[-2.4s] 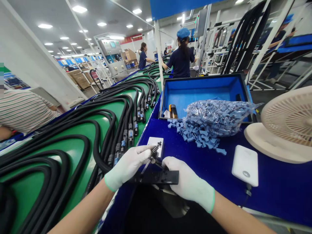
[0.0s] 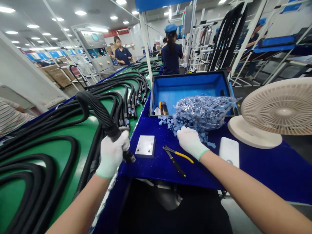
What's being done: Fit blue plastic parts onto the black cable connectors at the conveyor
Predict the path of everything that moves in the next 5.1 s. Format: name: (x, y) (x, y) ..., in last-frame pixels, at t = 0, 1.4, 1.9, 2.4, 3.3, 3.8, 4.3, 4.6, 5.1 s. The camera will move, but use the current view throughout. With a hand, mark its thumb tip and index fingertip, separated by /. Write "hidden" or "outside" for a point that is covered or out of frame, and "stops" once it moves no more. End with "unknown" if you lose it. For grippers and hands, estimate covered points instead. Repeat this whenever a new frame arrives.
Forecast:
black corrugated hose with connector: hidden (40, 181) (70, 191) (70, 191) (70, 191) hidden hidden hidden hidden
black corrugated hose with connector: hidden hidden outside outside (95, 185) (93, 173) (95, 171) (96, 169) (99, 167)
yellow and black handled pliers: (177, 159) (177, 159) (177, 159) (177, 159) (171, 154) (144, 164) (145, 163) (148, 165) (155, 166)
right hand: (182, 135)/(181, 135) (138, 145)/(137, 146) (139, 146)/(136, 145) (117, 185)/(113, 175) (175, 166)/(177, 164) (152, 181)/(140, 183) (151, 183)/(139, 177) (153, 183)/(153, 180) (159, 180)/(162, 176)

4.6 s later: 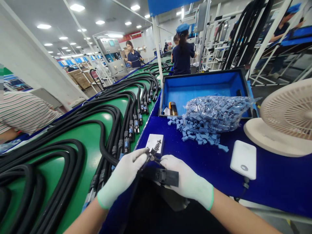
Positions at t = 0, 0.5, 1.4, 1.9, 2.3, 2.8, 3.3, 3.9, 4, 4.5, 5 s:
black corrugated hose with connector: (111, 159) (113, 157) (112, 152) (118, 147) (119, 163) (114, 164) (120, 157) (129, 109) (130, 108) (134, 110) (97, 124)
yellow and black handled pliers: (157, 160) (163, 161) (166, 161) (201, 154) stops
small blue plastic clip: hidden hidden hidden hidden hidden hidden hidden hidden (173, 140) (147, 137) (108, 157)
left hand: (147, 154)/(150, 149) (158, 149)/(161, 145) (155, 147)/(155, 143) (158, 156)/(162, 148) (161, 160)/(166, 156) (164, 161)/(165, 139) (147, 158)/(151, 158) (147, 122)/(145, 123) (148, 124)/(146, 126) (149, 125)/(147, 122) (106, 136)/(108, 133)
right hand: (161, 178)/(161, 176) (167, 176)/(169, 173) (166, 168)/(167, 166) (167, 169)/(165, 156) (166, 169)/(166, 153) (169, 173)/(170, 158) (167, 177)/(166, 162) (178, 141)/(173, 137) (175, 144)/(169, 136) (148, 142)/(151, 144) (147, 144)/(148, 142)

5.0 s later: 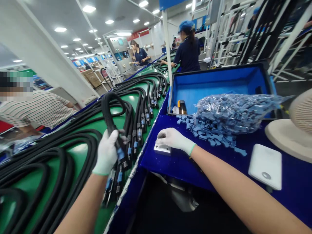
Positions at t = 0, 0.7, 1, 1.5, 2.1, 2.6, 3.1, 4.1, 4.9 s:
black corrugated hose with connector: (109, 122) (107, 174) (107, 174) hidden hidden hidden hidden hidden hidden
black corrugated hose with connector: hidden (78, 208) (73, 191) (113, 149) (117, 168) (118, 164) (115, 160) (122, 152) (123, 165)
yellow and black handled pliers: (225, 159) (225, 159) (225, 159) (225, 159) (187, 154) (172, 156) (173, 156) (185, 157) (185, 157)
small blue plastic clip: (120, 154) (91, 226) (91, 226) hidden hidden hidden hidden hidden hidden
left hand: (118, 134)/(119, 131) outside/(67, 229) (74, 205)/(73, 201) (120, 162)/(118, 152) (158, 158)/(160, 153) (161, 152)/(163, 148) (164, 144)/(169, 137) (172, 137)/(174, 138) (181, 167)/(187, 166)
right hand: (157, 143)/(158, 141) (159, 142)/(157, 141) (156, 146)/(154, 144) (149, 195)/(141, 181) (197, 164)/(197, 164) (183, 172)/(166, 152) (183, 165)/(179, 163) (184, 166)/(182, 151) (187, 177)/(178, 148)

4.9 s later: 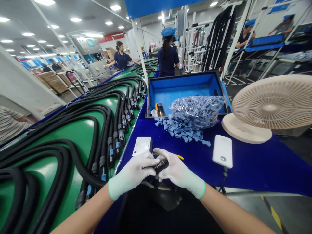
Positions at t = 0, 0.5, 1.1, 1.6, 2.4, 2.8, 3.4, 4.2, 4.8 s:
black corrugated hose with connector: (95, 181) (100, 185) (102, 150) (107, 114) (121, 115) (69, 152) (80, 189) hidden hidden
black corrugated hose with connector: hidden hidden hidden hidden hidden hidden outside (55, 166) (89, 181)
yellow and black handled pliers: (178, 157) (178, 157) (178, 157) (178, 157) (178, 157) (178, 157) (178, 157) (178, 157) (161, 157)
small blue plastic clip: hidden hidden hidden hidden (133, 142) (73, 189) outside hidden hidden
left hand: (157, 169)/(162, 167) (158, 170)/(162, 151) (127, 157)/(131, 154) (128, 126)/(127, 124) (133, 130)/(133, 127) (77, 164)/(70, 160) outside (72, 175)/(74, 169) (133, 168)/(135, 160)
right hand: (162, 177)/(154, 151) (165, 178)/(157, 149) (157, 180)/(155, 169) (184, 143)/(184, 141) (132, 146)/(137, 147) (135, 147)/(135, 146) (136, 147)/(134, 147) (116, 219)/(105, 195) (172, 166)/(171, 164)

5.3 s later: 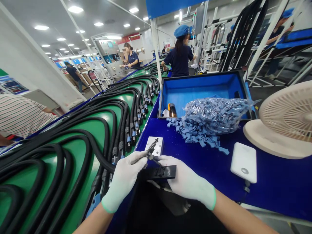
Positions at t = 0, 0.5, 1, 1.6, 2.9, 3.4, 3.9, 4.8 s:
black corrugated hose with connector: (105, 163) (106, 163) (110, 161) (112, 161) (116, 116) (131, 113) (133, 114) (92, 179)
yellow and black handled pliers: (157, 161) (161, 165) (163, 165) (185, 162) stops
small blue plastic clip: hidden hidden hidden hidden hidden (170, 145) (145, 140) (83, 216)
left hand: (147, 158)/(149, 153) (152, 150)/(154, 144) (158, 151)/(160, 144) (161, 167)/(169, 160) (139, 130)/(137, 127) (147, 128)/(144, 125) (147, 128)/(145, 125) (82, 192)/(82, 184)
right hand: (156, 178)/(147, 170) (163, 177)/(162, 174) (163, 175)/(167, 173) (170, 180)/(168, 165) (193, 137)/(188, 137) (171, 146)/(167, 144) (146, 144)/(150, 146) (148, 144)/(146, 145)

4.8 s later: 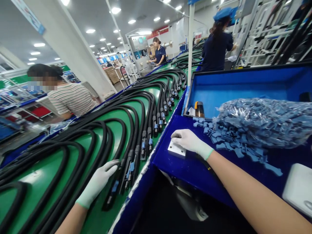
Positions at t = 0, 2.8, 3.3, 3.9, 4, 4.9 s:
black corrugated hose with connector: hidden (149, 144) (145, 146) (146, 147) (149, 145) (150, 151)
yellow and black handled pliers: (207, 166) (198, 156) (190, 156) (195, 162) (198, 164) (225, 165)
left hand: (115, 167)/(115, 161) (180, 147)/(178, 144) (182, 151)/(183, 147) (190, 142)/(197, 136) (194, 148)/(197, 138) (195, 170)/(204, 170)
right hand: (174, 140)/(172, 139) (208, 175)/(196, 169) (193, 174)/(192, 172) (199, 176)/(196, 166) (198, 176)/(200, 172) (204, 183)/(201, 166)

